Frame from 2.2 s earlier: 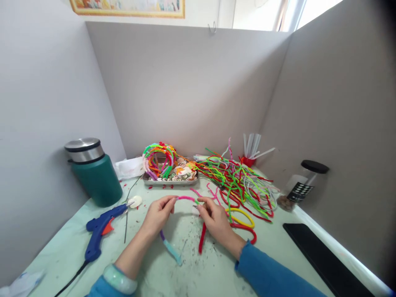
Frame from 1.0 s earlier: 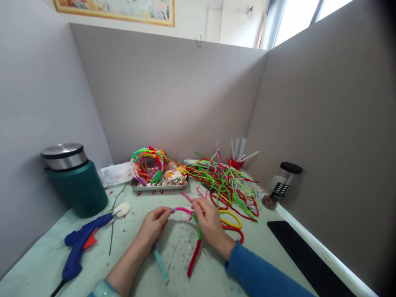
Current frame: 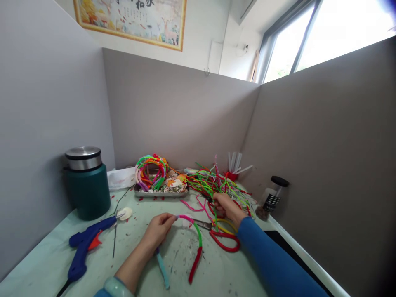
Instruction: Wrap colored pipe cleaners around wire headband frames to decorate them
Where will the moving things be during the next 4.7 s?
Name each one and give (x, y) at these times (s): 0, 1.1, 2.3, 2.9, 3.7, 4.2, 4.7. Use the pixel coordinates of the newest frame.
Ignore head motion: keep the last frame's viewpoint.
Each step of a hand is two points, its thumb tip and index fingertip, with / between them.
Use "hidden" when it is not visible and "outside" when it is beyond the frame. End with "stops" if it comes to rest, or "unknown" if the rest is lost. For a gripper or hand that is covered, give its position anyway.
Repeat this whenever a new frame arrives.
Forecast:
multicolored wrapped headband: (186, 218) (188, 225) (192, 231) (190, 228) stops
long green pipe cleaner: hidden hidden hidden (210, 171) (207, 169) (211, 155) (189, 189)
bent green pipe cleaner: (214, 210) (172, 206) (177, 217) (196, 215) (196, 215) (196, 215) hidden
bent pink pipe cleaner: (197, 209) (180, 218) (176, 204) (198, 197) stops
left hand: (178, 216)/(177, 222) (180, 223)/(179, 230) (182, 225)/(179, 234) (183, 224)/(181, 233) (181, 224)/(182, 232) (180, 223)/(182, 228) (182, 217)/(181, 230)
right hand: (214, 200)/(216, 204) (194, 214)/(193, 219) (183, 204)/(182, 201) (215, 188)/(213, 187) (204, 171)/(207, 170) (209, 143)/(205, 142) (186, 207)/(179, 201)

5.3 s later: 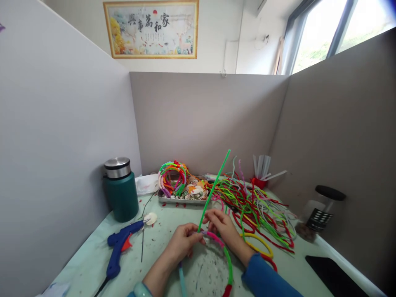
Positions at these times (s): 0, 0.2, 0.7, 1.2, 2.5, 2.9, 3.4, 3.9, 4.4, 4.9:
multicolored wrapped headband: (212, 236) (213, 240) (211, 239) (216, 242) (213, 238) (214, 236) (214, 240) (214, 241) (218, 242) (218, 236)
long green pipe cleaner: (213, 189) (210, 188) (215, 194) (210, 198) (217, 197) (214, 197) (211, 194) (210, 192) (207, 204) (212, 205)
left hand: (205, 233)/(204, 235) (206, 236)/(203, 240) (201, 237)/(203, 241) (205, 240)/(203, 244) (203, 225)/(202, 237) (206, 229)/(202, 236) (207, 242)/(205, 242) (205, 239)/(203, 244) (207, 238)/(206, 244) (207, 235)/(207, 232)
right hand: (208, 215)/(205, 216) (200, 227)/(202, 232) (202, 225)/(207, 232) (204, 224)/(208, 230) (210, 216)/(212, 224) (207, 219)/(212, 227) (205, 221)/(209, 229) (205, 222)/(208, 230) (206, 221)/(209, 226) (208, 222)/(208, 224)

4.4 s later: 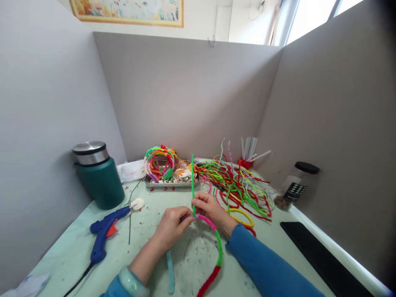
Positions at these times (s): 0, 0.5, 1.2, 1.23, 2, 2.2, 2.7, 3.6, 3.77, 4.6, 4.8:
multicolored wrapped headband: (204, 219) (204, 214) (195, 202) (195, 202) (196, 206) (197, 207) (195, 204) (184, 191) (180, 188) (169, 188) (172, 189)
long green pipe cleaner: (193, 185) (198, 186) (223, 189) (225, 190) (218, 189) (218, 189) (218, 189) (214, 195) (210, 192) (184, 243) (186, 244)
left hand: (194, 217)/(192, 222) (193, 214)/(193, 212) (186, 203)/(185, 203) (186, 204)/(186, 203) (183, 203)/(187, 204) (184, 205)/(188, 205) (185, 203)/(186, 202) (176, 195)/(173, 204) (172, 194)/(171, 204) (163, 194)/(161, 204) (165, 194)/(163, 204)
right hand: (192, 201)/(196, 206) (194, 202)/(195, 204) (191, 202)/(192, 205) (191, 201)/(192, 204) (191, 201)/(194, 204) (191, 202)/(193, 204) (191, 203)/(193, 204) (194, 199)/(193, 199) (195, 198)/(193, 194) (179, 228)/(167, 215) (175, 226)/(165, 217)

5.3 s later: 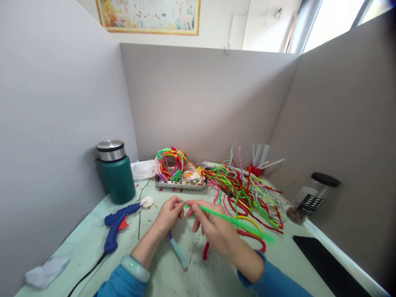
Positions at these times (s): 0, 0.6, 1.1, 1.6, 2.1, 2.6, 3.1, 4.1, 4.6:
multicolored wrapped headband: (189, 204) (196, 208) (196, 207) (196, 209) (197, 210) (203, 213) (203, 213) (204, 218) (205, 218)
long green pipe cleaner: (222, 216) (238, 234) (243, 208) (250, 222) (251, 208) (236, 181) (236, 181) (208, 185) (215, 193)
left hand: (188, 202)/(183, 206) (195, 205)/(190, 211) (194, 206)/(190, 205) (192, 204)/(189, 209) (196, 207)/(191, 210) (199, 210)/(195, 210) (199, 209)/(195, 211) (199, 215)/(195, 224) (199, 215)/(196, 223)
right hand: (195, 206)/(187, 211) (196, 209)/(194, 209) (196, 206)/(195, 209) (196, 209)/(194, 212) (197, 206)/(195, 209) (199, 203)/(198, 208) (197, 205)/(198, 211) (203, 203)/(197, 199) (204, 201)/(202, 203)

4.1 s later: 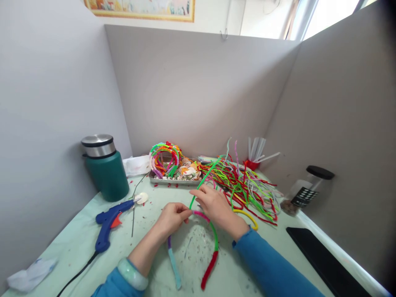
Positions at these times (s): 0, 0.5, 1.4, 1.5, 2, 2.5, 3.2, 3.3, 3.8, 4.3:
multicolored wrapped headband: (199, 214) (200, 214) (204, 212) (204, 211) (205, 210) (205, 209) (200, 203) (195, 195) (188, 190) (190, 195)
long green pipe cleaner: (204, 180) (210, 188) (198, 194) (199, 193) (195, 195) (195, 198) (189, 199) (183, 195) (181, 206) (181, 212)
left hand: (194, 210)/(190, 219) (194, 210)/(191, 218) (199, 208)/(193, 218) (199, 207)/(194, 216) (198, 206)/(197, 206) (199, 207)/(200, 205) (193, 200)/(188, 206) (186, 194)/(181, 202) (180, 192)/(180, 196) (182, 193)/(182, 200)
right hand: (198, 198)/(192, 194) (199, 196)/(197, 198) (196, 195)/(196, 197) (197, 195)/(197, 197) (196, 194)/(197, 195) (197, 195)/(195, 196) (200, 191)/(196, 190) (200, 191)/(197, 193) (193, 207)/(190, 209) (186, 219)/(183, 222)

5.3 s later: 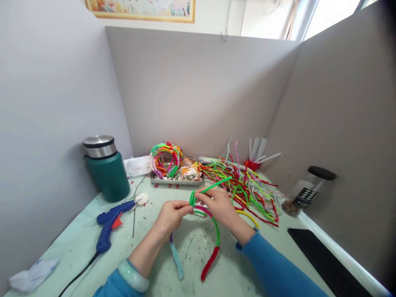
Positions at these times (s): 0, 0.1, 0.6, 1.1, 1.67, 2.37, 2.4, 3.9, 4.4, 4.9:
multicolored wrapped headband: (201, 208) (201, 208) (201, 207) (203, 206) (207, 206) (197, 193) (198, 193) (193, 192) (193, 193) (190, 195)
long green pipe cleaner: (198, 195) (198, 195) (198, 195) (199, 195) (199, 195) (188, 195) (188, 195) (186, 197) (188, 200) (183, 196)
left hand: (195, 206)/(194, 211) (195, 206)/(195, 212) (193, 207)/(195, 212) (194, 205)/(195, 211) (194, 204)/(196, 210) (186, 196)/(187, 199) stops
right hand: (198, 194)/(193, 197) (198, 193)/(194, 198) (198, 192)/(196, 199) (201, 191)/(200, 198) (199, 192)/(203, 200) (195, 197)/(194, 206) (195, 198)/(194, 207) (201, 192)/(199, 193) (216, 177)/(214, 176) (189, 208)/(191, 209)

